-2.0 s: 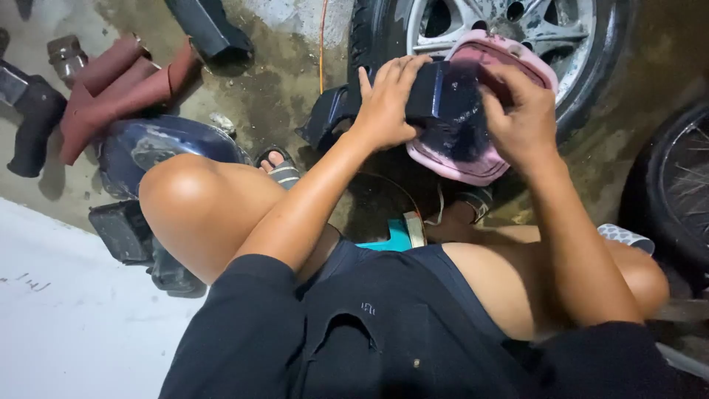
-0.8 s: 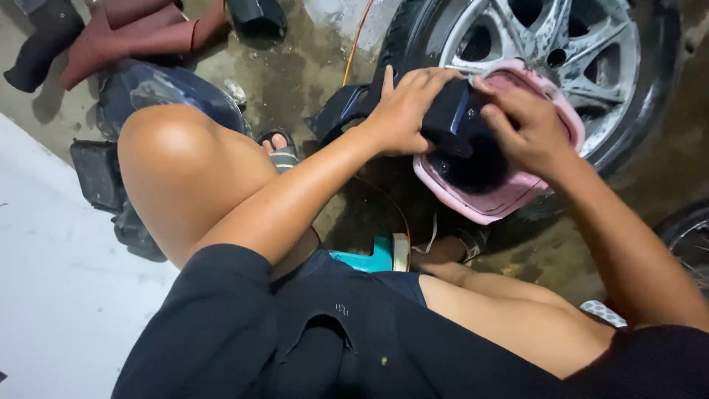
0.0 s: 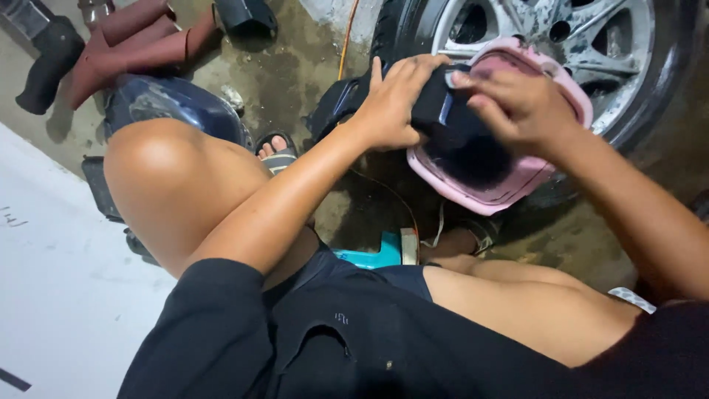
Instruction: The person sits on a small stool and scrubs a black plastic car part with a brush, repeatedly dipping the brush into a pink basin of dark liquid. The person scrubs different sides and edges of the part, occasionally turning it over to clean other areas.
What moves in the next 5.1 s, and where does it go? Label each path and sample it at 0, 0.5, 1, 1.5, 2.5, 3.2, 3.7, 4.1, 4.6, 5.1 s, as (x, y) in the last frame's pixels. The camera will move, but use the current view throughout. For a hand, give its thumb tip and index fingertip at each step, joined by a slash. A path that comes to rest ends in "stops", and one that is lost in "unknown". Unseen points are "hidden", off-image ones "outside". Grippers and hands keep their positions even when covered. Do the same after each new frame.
black and dark blue plastic part: (425, 105) (423, 104) (426, 96) (429, 95) (427, 91) (426, 91) (425, 91) (427, 102) stops
folded reddish-brown sandpaper piece: (459, 80) (447, 90) (437, 107) (436, 112) (437, 104) (439, 98) (427, 108) (457, 67) (460, 66) (468, 62)
right hand: (476, 101)/(458, 78) (465, 110)/(449, 101) (455, 125)/(456, 133) (452, 134)/(430, 110) (453, 125)/(430, 101) (456, 117)/(451, 126) (447, 124)/(458, 136) (475, 80)/(458, 75) (475, 76)/(471, 91) (475, 75)/(482, 101)

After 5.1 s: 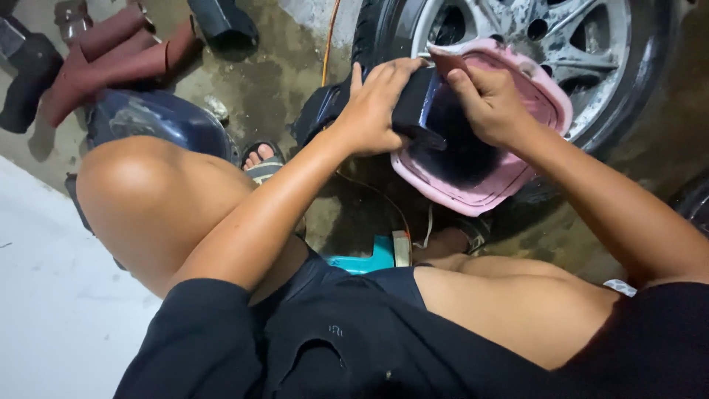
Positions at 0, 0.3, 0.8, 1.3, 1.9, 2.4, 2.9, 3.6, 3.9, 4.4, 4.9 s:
folded reddish-brown sandpaper piece: (446, 61) (443, 69) (438, 69) (448, 54) (450, 55) (444, 73) (449, 61) (455, 133) (473, 87) (444, 65) (450, 92)
left hand: (406, 140)/(422, 62) (400, 137)/(423, 59) stops
right hand: (454, 74)/(463, 99) (449, 88)/(442, 108) (444, 90)/(430, 70) (453, 67)/(440, 85) (454, 70)/(453, 92) (447, 94)/(435, 91) (455, 78)/(445, 95) (454, 145)/(447, 139) (478, 109)/(465, 87) (436, 100)/(431, 58) (439, 129)/(441, 77)

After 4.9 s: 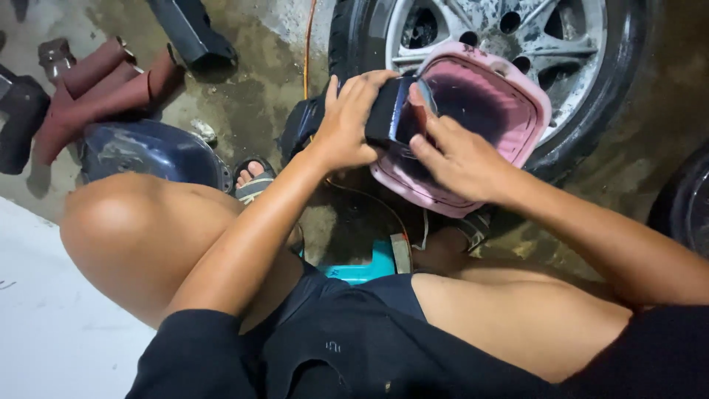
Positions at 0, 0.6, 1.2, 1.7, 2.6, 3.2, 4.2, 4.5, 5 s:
folded reddish-brown sandpaper piece: (422, 102) (421, 86) (406, 88) (403, 78) (440, 130) (430, 64) (428, 71) (420, 59) (427, 63)
right hand: (414, 140)/(413, 87) (405, 131)/(407, 64) (381, 126)/(386, 55) (378, 118)/(388, 42) (441, 145)/(436, 135) (421, 88)/(413, 69) (422, 100)/(414, 80) (420, 82)/(409, 64) (429, 88)/(425, 64)

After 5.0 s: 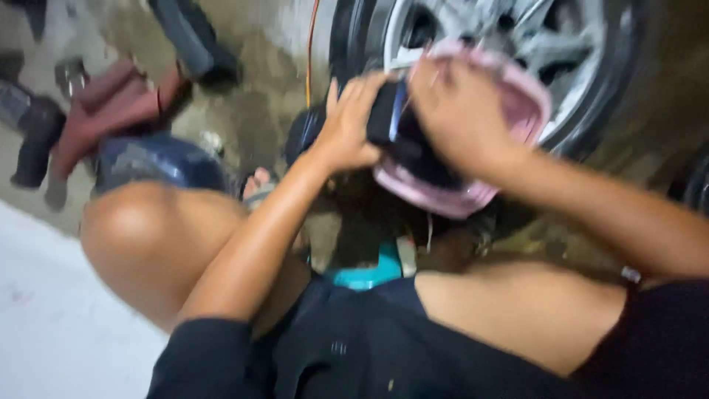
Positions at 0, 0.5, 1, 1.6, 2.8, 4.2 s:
black and dark blue plastic part: (380, 114) (380, 118) (375, 113) (337, 125) (341, 153) (278, 176)
folded reddish-brown sandpaper piece: (423, 64) (421, 77) (436, 140) (438, 122) hidden hidden
left hand: (376, 154)/(389, 77) (380, 157)/(387, 83) (391, 146)/(390, 80) (365, 146)/(353, 81) (335, 172)/(347, 106) (335, 157)/(338, 157)
right hand: (427, 88)/(421, 66) (447, 115)/(419, 82) (458, 161)/(439, 157) (458, 145)/(441, 140) (355, 160)/(352, 116) (397, 151)/(373, 106)

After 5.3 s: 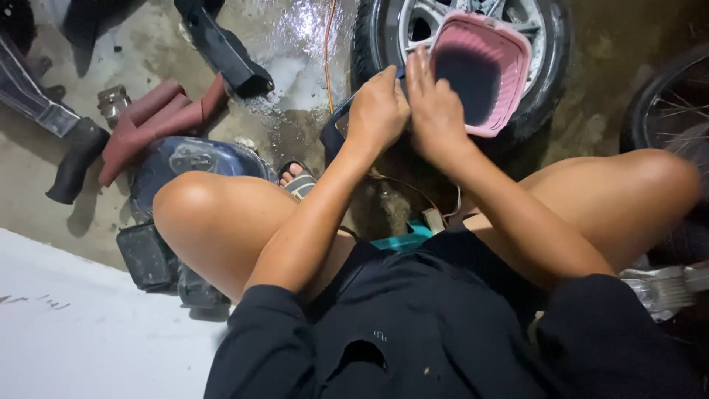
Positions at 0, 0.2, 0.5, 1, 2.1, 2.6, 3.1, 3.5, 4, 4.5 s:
black and dark blue plastic part: (345, 117) (344, 120) (344, 112) (363, 102) (348, 113) (348, 113) (348, 108) (356, 100) (380, 99) (385, 98)
left hand: (395, 83)/(395, 90) (398, 87)/(398, 89) (394, 81)/(393, 88) (384, 73)/(386, 63) (396, 81)/(406, 61) (397, 82)/(401, 59) (393, 81)/(396, 57) (388, 80)/(389, 58) (388, 97)/(387, 68) (389, 96)/(396, 69)
right hand: (426, 108)/(412, 56) (418, 81)/(419, 45) (416, 101)/(408, 55) (435, 112)/(438, 41) (420, 121)/(413, 55) (418, 110)/(416, 48) (415, 116)/(403, 62) (435, 100)/(427, 51) (421, 118)/(397, 68) (412, 92)/(400, 73)

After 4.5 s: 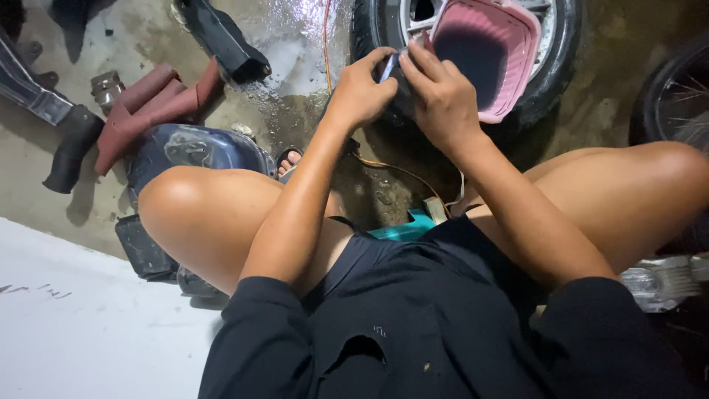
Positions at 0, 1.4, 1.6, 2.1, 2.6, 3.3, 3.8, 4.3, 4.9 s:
right hand: (413, 77)/(401, 56) (422, 82)/(402, 52) (424, 93)/(399, 60) (419, 81)/(400, 54) (424, 91)/(403, 53) (421, 93)/(401, 53) (410, 88)/(398, 54) (425, 97)/(399, 51) (424, 100)/(397, 51)

